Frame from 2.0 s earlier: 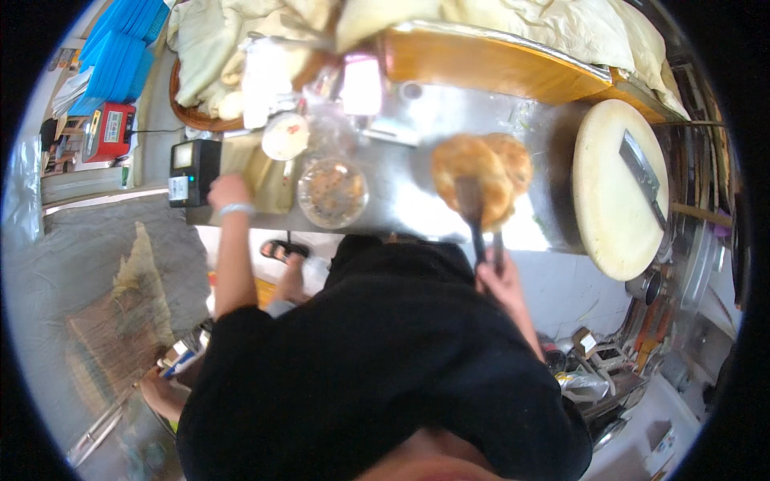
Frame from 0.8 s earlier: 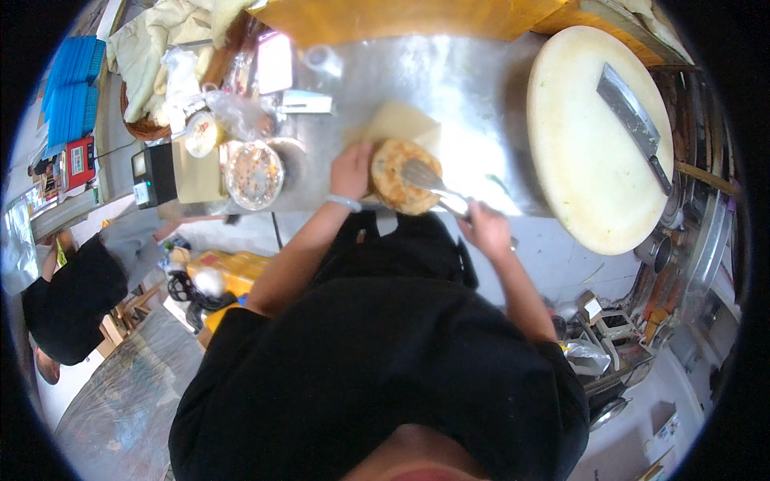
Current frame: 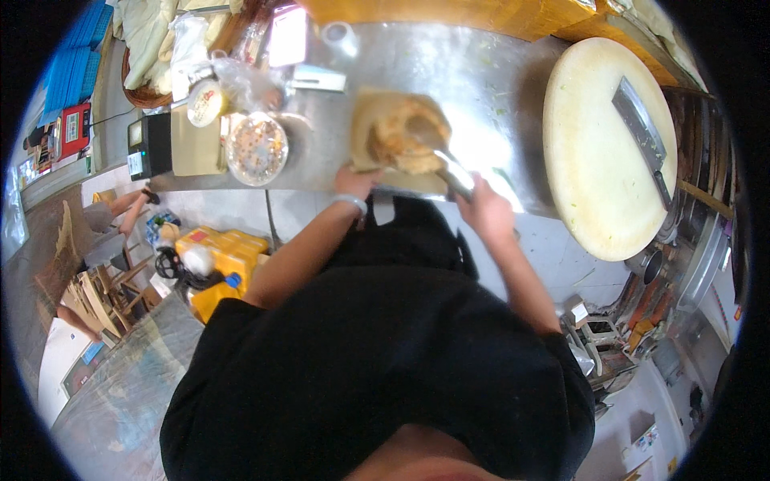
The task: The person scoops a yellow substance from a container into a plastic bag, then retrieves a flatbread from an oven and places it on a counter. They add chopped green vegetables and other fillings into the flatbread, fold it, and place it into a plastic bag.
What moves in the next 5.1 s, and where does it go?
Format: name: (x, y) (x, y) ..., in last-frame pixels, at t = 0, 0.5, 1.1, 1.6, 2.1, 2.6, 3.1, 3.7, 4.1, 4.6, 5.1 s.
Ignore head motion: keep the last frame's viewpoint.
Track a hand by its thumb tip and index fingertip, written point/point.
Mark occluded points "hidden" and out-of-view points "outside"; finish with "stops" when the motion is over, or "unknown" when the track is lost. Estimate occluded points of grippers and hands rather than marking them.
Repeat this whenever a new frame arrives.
metal tongs: (454, 171) (433, 163) (467, 183) (461, 193) (458, 190) (448, 191) (476, 204) (478, 206) (369, 141) outside (162, 34)
round golden flatbread: (407, 137) (403, 135) (394, 145) (396, 135) (399, 125) (400, 123) (438, 135) hidden hidden hidden hidden
round golden flatbread: (380, 144) hidden hidden hidden (374, 93) (385, 91) (396, 115) hidden hidden hidden hidden
brown paper bag: (397, 135) (394, 133) (392, 127) (390, 126) (387, 128) (386, 125) (385, 128) (396, 116) (354, 127) stops
left hand: (382, 169)/(374, 164) (367, 123)/(361, 100) (354, 130)/(355, 102) (367, 138)/(378, 99) (368, 117)/(355, 95) (367, 116)/(357, 95) (371, 112)/(370, 91) (392, 147)/(385, 113) (160, 171)/(164, 174) (122, 163)/(125, 162) (107, 172)/(119, 168)
right hand: (462, 195)/(473, 179) (448, 187)/(451, 174) (481, 213)/(491, 197) (448, 198)/(449, 213) (450, 199)/(443, 205) (438, 207)/(431, 200) (463, 214)/(456, 214) (479, 226)/(470, 217) (394, 188)/(388, 128) outside (200, 78)/(189, 59)

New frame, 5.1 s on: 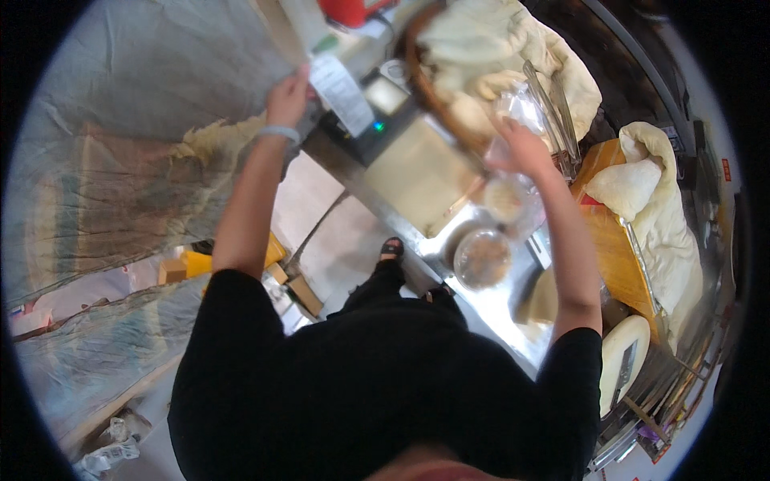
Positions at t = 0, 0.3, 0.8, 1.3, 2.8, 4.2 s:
clear plastic bag: (515, 123) (517, 126) (477, 157) (442, 225) (548, 251) (559, 355)
clear plastic bag: hidden hidden hidden hidden (438, 179) (426, 162)
left hand: (304, 72)/(310, 84) (321, 141)/(329, 140) (455, 184)/(451, 156) (422, 219)/(425, 200) (432, 141)/(431, 127) (532, 356)/(538, 341)
right hand: (493, 151)/(497, 122) (504, 151)/(502, 137) (506, 145)/(498, 142) (482, 187)/(482, 188) (591, 311)/(600, 272) (584, 356)/(580, 350)

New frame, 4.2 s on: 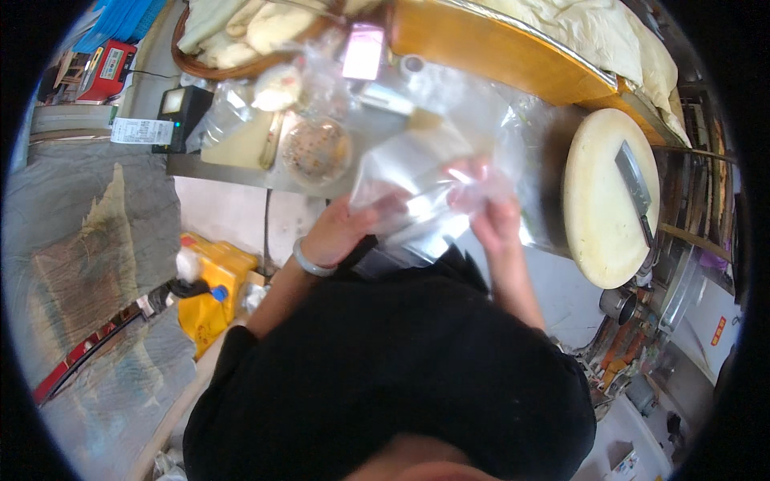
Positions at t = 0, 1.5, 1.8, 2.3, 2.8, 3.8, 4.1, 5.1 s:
round golden flatbread: hidden hidden hidden hidden hidden (451, 184) (442, 162) hidden
brown paper bag: (431, 130) (431, 130) (431, 130) (445, 153) (486, 181) (454, 179) (456, 146) (504, 140)
clear plastic bag: (421, 192) (404, 224) (424, 220) (389, 145) (403, 143) (446, 179) (453, 149) (504, 140)
left hand: (380, 216)/(397, 194) (399, 216)/(391, 230) (345, 202)/(340, 186) (413, 144)/(420, 138) (419, 159)/(419, 146) (423, 203)/(425, 190) (439, 198)/(440, 183) (423, 121)/(414, 120)
right hand: (489, 176)/(475, 172) (443, 209)/(427, 212) (495, 181)/(461, 197) (450, 142)/(448, 139) (511, 182)/(497, 172) (471, 160)/(457, 156) (478, 133)/(484, 138) (510, 153)/(509, 132)

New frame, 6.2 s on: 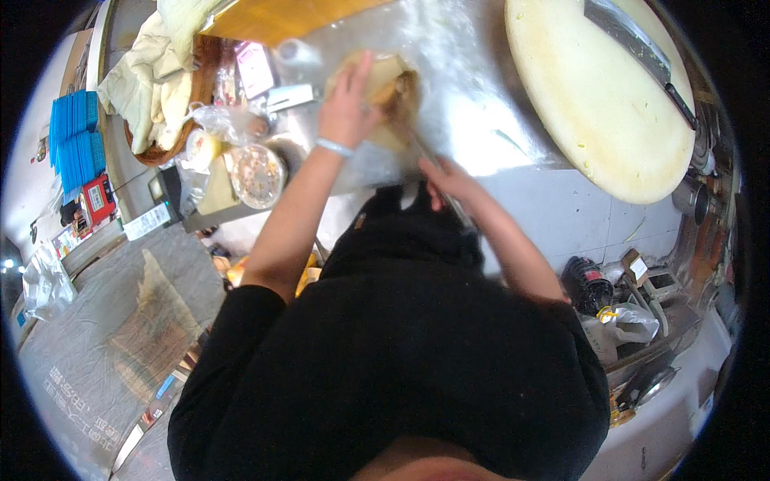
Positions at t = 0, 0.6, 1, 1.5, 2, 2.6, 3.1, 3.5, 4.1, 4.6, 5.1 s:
metal tongs: (426, 154) (484, 173) (488, 184) (357, 205) (281, 238) (374, 219) (415, 158) (414, 138) (133, 114) (159, 123) (133, 118)
round golden flatbread: (398, 96) (439, 119) (430, 101) (305, 152) (231, 206) (308, 168) hidden hidden hidden hidden hidden
brown paper bag: (375, 96) (382, 90) (323, 113) stops
clear plastic bag: (373, 102) (368, 85) (324, 107) (324, 107) (324, 107) hidden hidden hidden hidden hidden hidden
brown paper bag: hidden hidden (215, 190) (220, 179) (178, 238) (257, 137) (353, 89) (333, 98) stops
cream cloth cover: (150, 84) (150, 84) (150, 84) (150, 84) (150, 84) (150, 84) (150, 84) (152, 90) (151, 68) (154, 70) (139, 77)
herb-topped flatbread: hidden hidden hidden hidden hidden hidden hidden hidden (140, 131) (140, 131) (105, 140)
left hand: (375, 107)/(365, 56) (394, 108)/(393, 74) (222, 184)/(220, 184) (214, 178)/(215, 175) (181, 246)/(172, 233) (236, 183)/(235, 157) (330, 127)/(330, 98) (150, 144)/(136, 148) (192, 54)/(184, 41) (200, 67)/(192, 60) (155, 106)/(156, 100)
right hand: (421, 162)/(426, 175) (492, 202)/(496, 213) (489, 238)/(494, 244) (369, 251)/(385, 254) (294, 272)/(318, 279) (384, 264)/(393, 272) (411, 165)/(419, 186) (399, 194)/(414, 185) (142, 113)/(147, 92) (165, 125)/(166, 111) (142, 133)/(153, 120)

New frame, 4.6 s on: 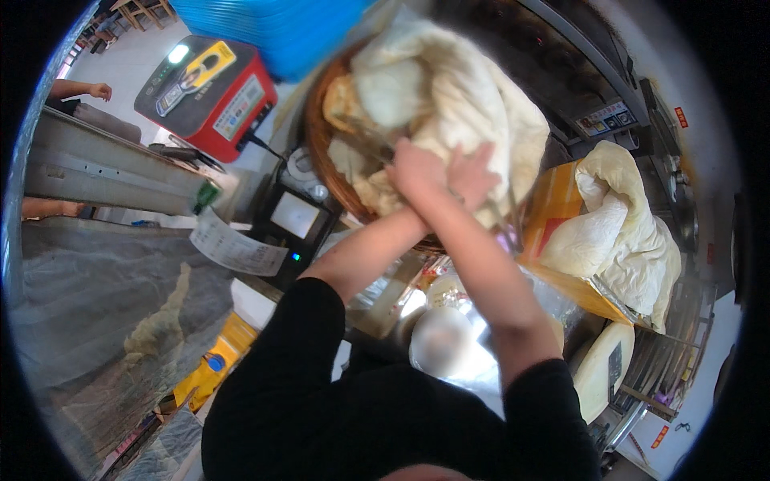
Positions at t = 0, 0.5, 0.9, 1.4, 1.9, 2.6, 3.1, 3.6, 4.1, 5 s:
metal tongs: (379, 147) (465, 170) (520, 346) (439, 410) (404, 367) (407, 302) (408, 258) (355, 265) stops
cream cloth cover: (451, 108) (477, 118) (436, 290) stops
herb-topped flatbread: (344, 103) (401, 95) (476, 313) (387, 414) (359, 343) (396, 199) hidden hidden hidden hidden
microwave oven door: hidden hidden hidden hidden hidden (346, 228) (356, 235) (373, 230) stops
left hand: (482, 193)/(492, 183) (442, 163)/(443, 155) (434, 290)/(444, 265) (346, 401)/(352, 383) (361, 289)/(355, 275) (364, 258)/(366, 245) (377, 276)/(375, 257) (364, 267)/(370, 266) stops
right hand: (388, 166)/(404, 155) (474, 224)/(478, 220) (550, 357)/(557, 352) (465, 418)/(471, 414) (408, 381)/(417, 377) (422, 231)/(431, 226) (393, 271)/(405, 258) (391, 248)/(393, 248) (430, 211)/(433, 211) (445, 214)/(447, 216)

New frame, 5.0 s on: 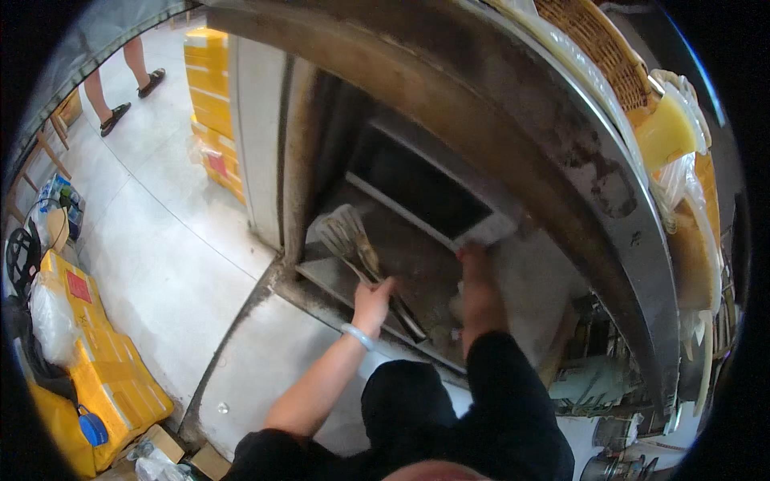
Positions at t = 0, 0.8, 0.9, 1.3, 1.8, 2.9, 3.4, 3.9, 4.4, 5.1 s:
left hand: (386, 276)/(397, 277) outside outside unknown
right hand: (468, 239)/(468, 242) outside/(519, 433) (637, 143)/(619, 146) (523, 19)/(510, 34) unknown

